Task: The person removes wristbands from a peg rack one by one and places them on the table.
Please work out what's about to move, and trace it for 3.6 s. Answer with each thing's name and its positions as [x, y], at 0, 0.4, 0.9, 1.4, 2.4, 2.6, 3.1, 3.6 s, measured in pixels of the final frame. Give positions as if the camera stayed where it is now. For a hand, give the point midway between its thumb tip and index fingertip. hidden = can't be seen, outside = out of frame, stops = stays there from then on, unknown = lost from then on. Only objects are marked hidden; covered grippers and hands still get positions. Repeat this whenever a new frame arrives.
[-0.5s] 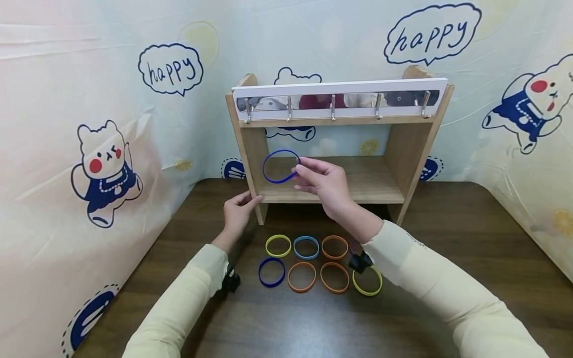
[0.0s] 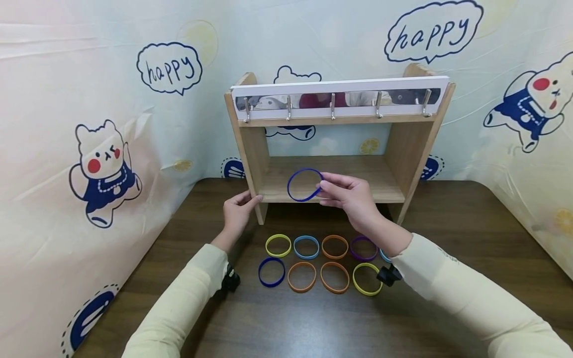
dark blue wristband: [305, 185] [323, 200] [345, 221] [370, 242] [405, 274] [407, 276] [405, 280] [403, 280]
right hand: [313, 179] [330, 191] [352, 214] [375, 235] [411, 268] [415, 270] [410, 274] [409, 274]

